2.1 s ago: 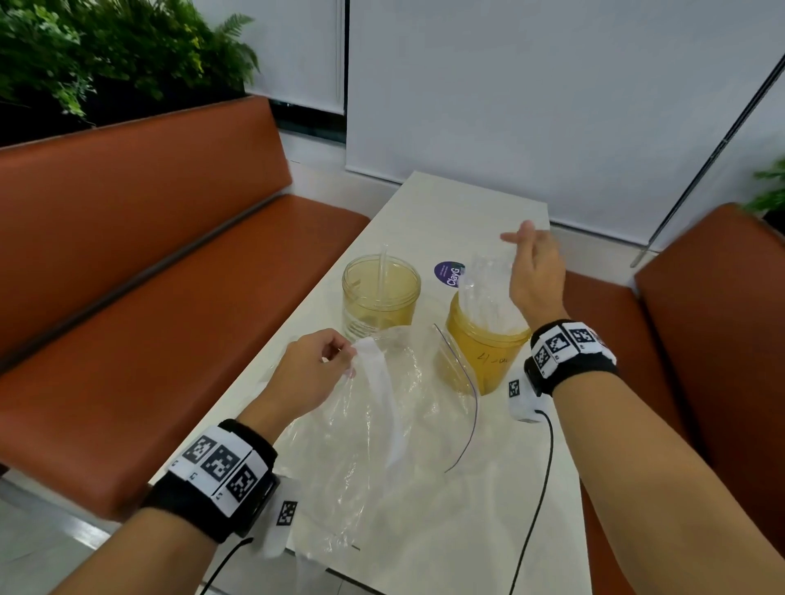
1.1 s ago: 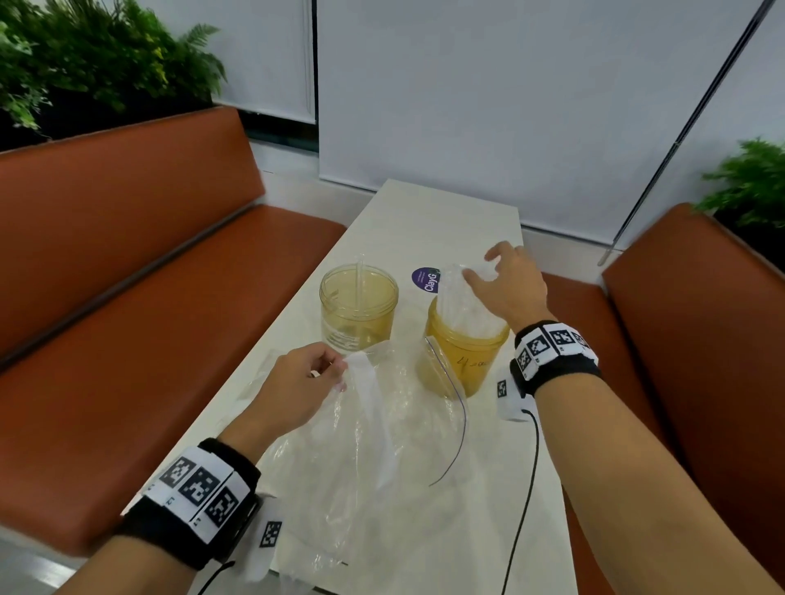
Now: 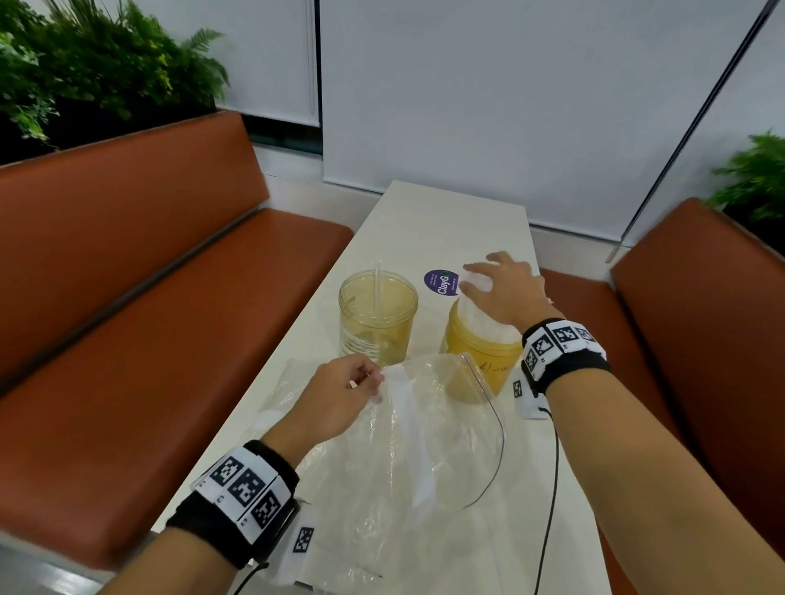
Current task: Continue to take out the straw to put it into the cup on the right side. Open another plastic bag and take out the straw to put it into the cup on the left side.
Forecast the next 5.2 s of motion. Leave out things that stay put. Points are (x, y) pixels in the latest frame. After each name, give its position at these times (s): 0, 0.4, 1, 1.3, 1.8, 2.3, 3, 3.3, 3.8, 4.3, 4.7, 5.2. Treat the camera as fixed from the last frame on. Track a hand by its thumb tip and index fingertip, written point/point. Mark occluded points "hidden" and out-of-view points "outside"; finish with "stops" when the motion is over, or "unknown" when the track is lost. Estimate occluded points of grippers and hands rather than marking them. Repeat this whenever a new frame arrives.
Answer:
clear zip plastic bag: (402, 456) hidden outside (472, 545) (461, 591) outside stops
clear zip plastic bag: hidden hidden (310, 495) (310, 495) (310, 495) (286, 473) (325, 478) (426, 464) (418, 499) (382, 505) (376, 500) (370, 508)
left hand: (380, 372)/(379, 385) (395, 374)/(396, 386) (391, 356)/(404, 377) (381, 381)/(379, 394) (276, 436)/(237, 418) (287, 395)/(258, 382) (377, 329)/(353, 269) (422, 337)/(387, 321) (421, 383)/(421, 390) (412, 371)/(403, 391) (398, 365)/(400, 379) (401, 357)/(408, 379)
right hand: (462, 286)/(468, 269) (507, 275)/(516, 260) (504, 389)/(510, 374) (554, 385)/(564, 372) (423, 484)/(433, 444) (421, 447)/(426, 423) (357, 380)/(367, 401) (439, 314)/(460, 363) (451, 384)/(446, 417) (414, 392)/(418, 420) (414, 392)/(411, 422) (394, 374)/(400, 403)

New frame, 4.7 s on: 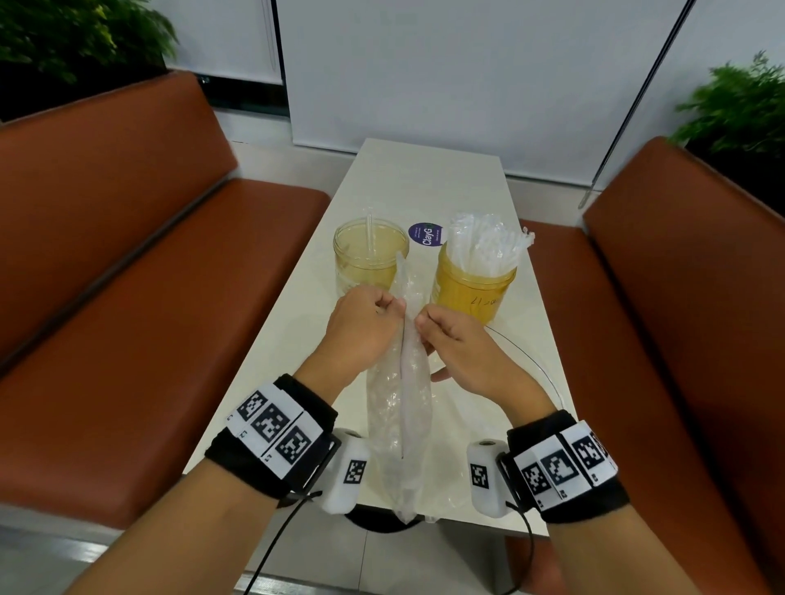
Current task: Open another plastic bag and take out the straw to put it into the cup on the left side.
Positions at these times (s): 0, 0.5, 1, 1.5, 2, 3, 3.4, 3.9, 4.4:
clear zip plastic bag: (400, 399) (397, 400) (401, 401) (401, 404) (406, 381) (357, 388) (372, 389) (369, 385) (346, 387)
bunch of clear wrapped straws: hidden hidden hidden hidden hidden hidden (333, 302) (306, 277) (289, 197)
left hand: (401, 295)/(404, 309) (405, 285)/(413, 305) (391, 308)/(398, 313) (385, 298)/(399, 292) (363, 317)/(363, 279) (303, 309)/(329, 283) (392, 330)/(348, 291) (339, 292)/(335, 285) (353, 316)/(325, 307)
right hand: (419, 317)/(418, 343) (400, 300)/(408, 326) (389, 313)/(404, 322) (425, 303)/(408, 302) (477, 313)/(445, 289) (342, 315)/(355, 306) (334, 268)/(333, 277) (272, 298)/(303, 281) (262, 141)/(268, 184)

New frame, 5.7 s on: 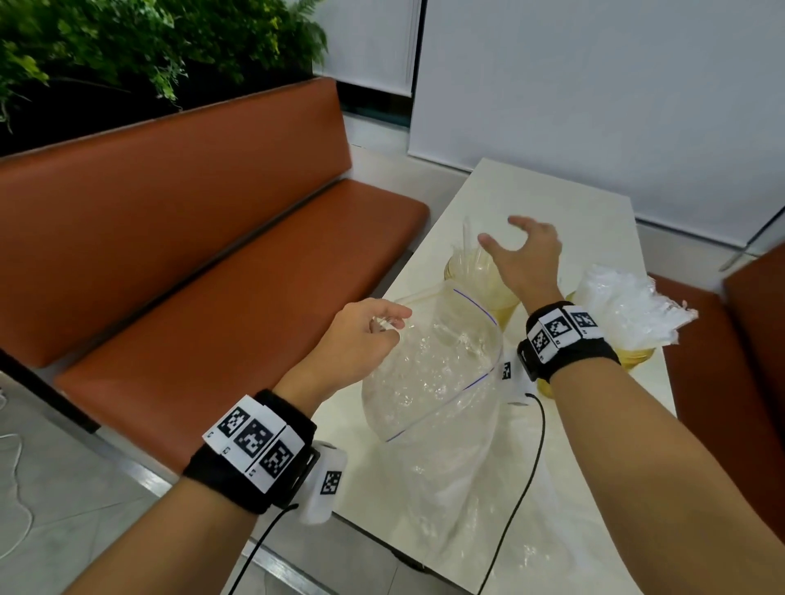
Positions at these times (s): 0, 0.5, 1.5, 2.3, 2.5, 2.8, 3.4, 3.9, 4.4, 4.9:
clear zip plastic bag: (435, 405) (436, 431) (450, 467) (437, 443) (418, 425) (422, 421) (427, 413) (431, 420) (434, 435) (434, 441)
bunch of clear wrapped straws: hidden hidden (428, 359) hidden (611, 163) (509, 243) (486, 275) stops
left hand: (388, 335)/(411, 314) (382, 334)/(412, 307) (459, 345)/(438, 323) (431, 356)/(412, 328) (410, 348)/(398, 329) (407, 341)/(404, 327) (387, 338)/(412, 321) (373, 318)/(404, 300) (378, 325)/(409, 297) (447, 347)/(427, 308)
right hand: (482, 237)/(502, 226) (406, 360)/(426, 344) (399, 259)/(400, 264) (483, 97)/(494, 104) (558, 72)/(575, 78) (495, 204)/(507, 206) (482, 243)/(491, 222) (404, 323)/(427, 340) (385, 370)/(397, 372) (420, 274)/(418, 282)

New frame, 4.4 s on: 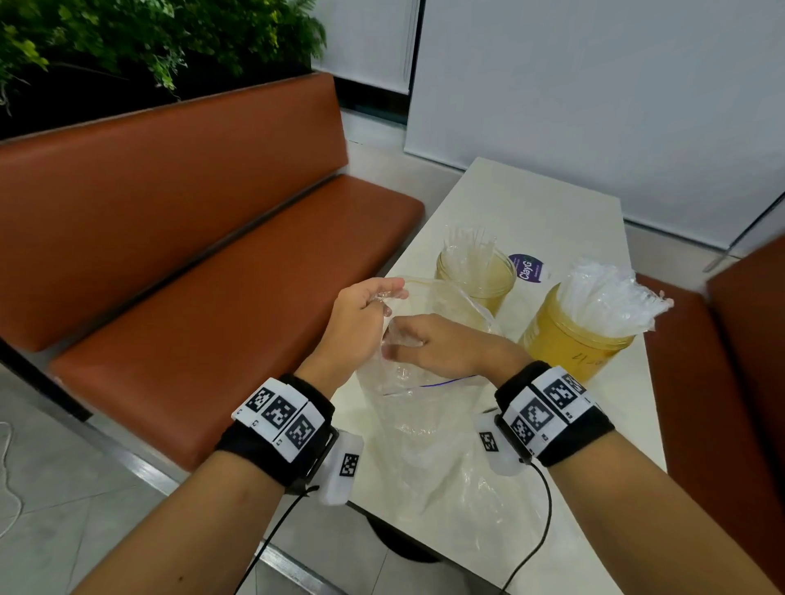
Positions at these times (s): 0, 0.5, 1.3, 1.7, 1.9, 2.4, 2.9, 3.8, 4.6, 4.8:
clear zip plastic bag: (423, 411) (423, 414) (418, 417) (415, 411) (426, 417) (426, 419) (418, 411) (412, 404) (410, 391) (412, 390)
bunch of clear wrapped straws: hidden (419, 302) (401, 275) (395, 266) (401, 272) (397, 280) (393, 286) (536, 95) (472, 252) (472, 252)
left hand: (372, 307)/(402, 281) (437, 325)/(419, 290) (457, 325)/(434, 305) (452, 329)/(438, 294) (456, 325)/(428, 289) (437, 316)/(439, 293) (423, 311)/(430, 300) (421, 333)/(410, 301) (411, 316)/(411, 301) (409, 314)/(413, 302)
right hand: (378, 349)/(389, 352) (412, 256)/(410, 264) (388, 217)/(379, 226) (385, 215)/(378, 225) (404, 164)/(391, 158) (367, 266)/(355, 260) (359, 297)/(378, 296) (557, 1)/(563, 14) (465, 217)/(510, 188) (466, 217)/(470, 203)

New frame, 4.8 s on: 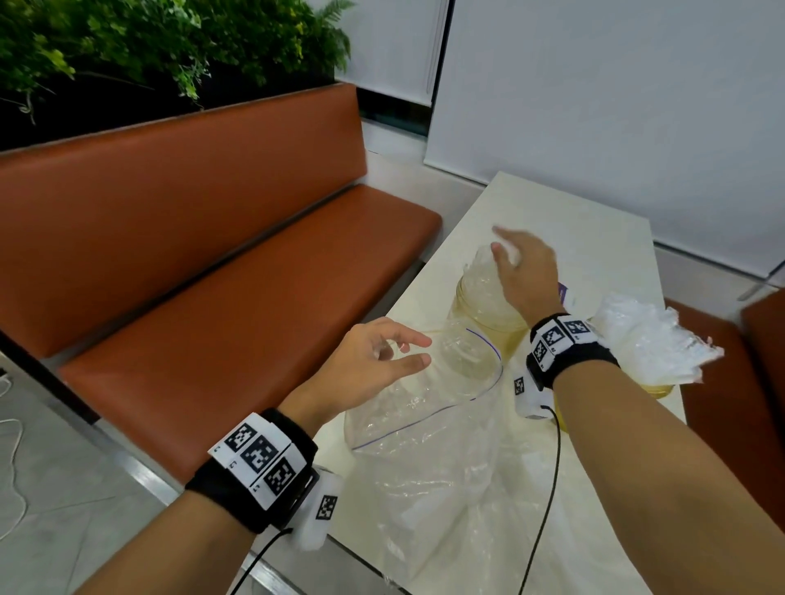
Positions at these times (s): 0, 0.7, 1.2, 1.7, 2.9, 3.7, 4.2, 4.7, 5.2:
clear zip plastic bag: (427, 442) (423, 460) (419, 469) (413, 487) (425, 488) (419, 472) (418, 440) (420, 433) (425, 434)
bunch of clear wrapped straws: hidden hidden hidden (417, 362) (405, 319) (500, 187) (538, 221) (541, 216) (526, 253)
left hand: (427, 356)/(431, 341) (379, 350)/(416, 325) (368, 348)/(403, 318) (427, 367)/(428, 336) (455, 365)/(453, 325) (443, 391)/(426, 340) (438, 371)/(425, 330) (434, 359)/(428, 328) (439, 356)/(435, 328)
right hand: (491, 245)/(496, 229) (390, 379)/(409, 383) (382, 399)/(406, 398) (415, 309)/(413, 340) (358, 321)/(411, 219) (472, 132)/(493, 110) (536, 180)/(552, 170) (538, 191)/(559, 176) (497, 247)/(535, 239)

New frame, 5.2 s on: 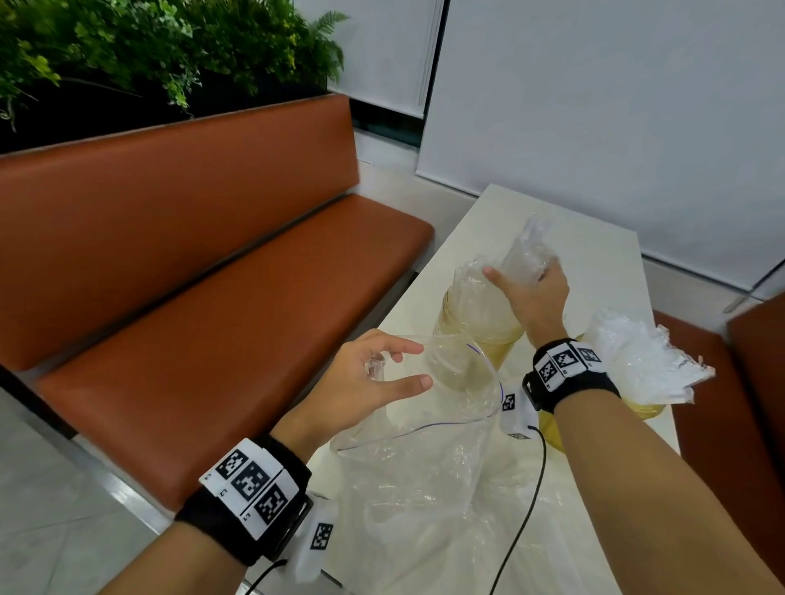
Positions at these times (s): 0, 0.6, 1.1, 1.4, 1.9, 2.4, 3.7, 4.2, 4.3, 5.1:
clear zip plastic bag: (415, 460) (420, 461) (418, 465) (415, 468) (405, 481) (401, 499) (395, 466) (402, 463) (400, 460) (419, 465)
bunch of clear wrapped straws: (518, 270) (492, 293) hidden hidden hidden hidden hidden hidden hidden hidden
bunch of clear wrapped straws: hidden hidden hidden hidden (386, 411) (408, 374) (543, 215) (513, 258) (517, 255) hidden
left hand: (429, 379)/(425, 348) (417, 361)/(428, 351) (384, 336)/(429, 345) (388, 333)/(424, 341) (355, 323)/(400, 330) (417, 379)/(417, 354) (406, 386)/(398, 364) (409, 378)/(410, 360) (412, 377)/(414, 359) (406, 350)/(427, 354)
right hand: (488, 264)/(527, 255) (500, 232)/(522, 212) (470, 277)/(469, 260) (419, 298)/(437, 331) (355, 418)/(370, 416) (394, 290)/(401, 325) (522, 184)/(537, 181) (483, 251)/(511, 250) (489, 237)/(555, 204) (483, 266)/(483, 272)

